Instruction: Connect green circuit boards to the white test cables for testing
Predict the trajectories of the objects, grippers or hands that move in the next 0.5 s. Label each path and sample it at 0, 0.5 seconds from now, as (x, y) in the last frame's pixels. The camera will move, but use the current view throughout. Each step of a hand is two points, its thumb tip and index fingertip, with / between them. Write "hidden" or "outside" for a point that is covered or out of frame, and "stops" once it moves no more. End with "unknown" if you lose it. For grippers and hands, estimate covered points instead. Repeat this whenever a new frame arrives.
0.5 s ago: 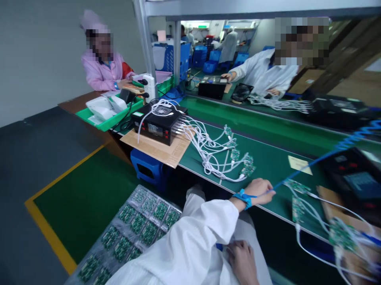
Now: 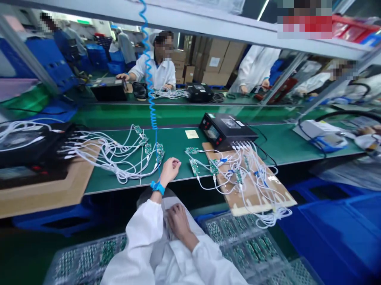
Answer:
right hand: (167, 218)/(166, 213) (176, 202)/(180, 193)

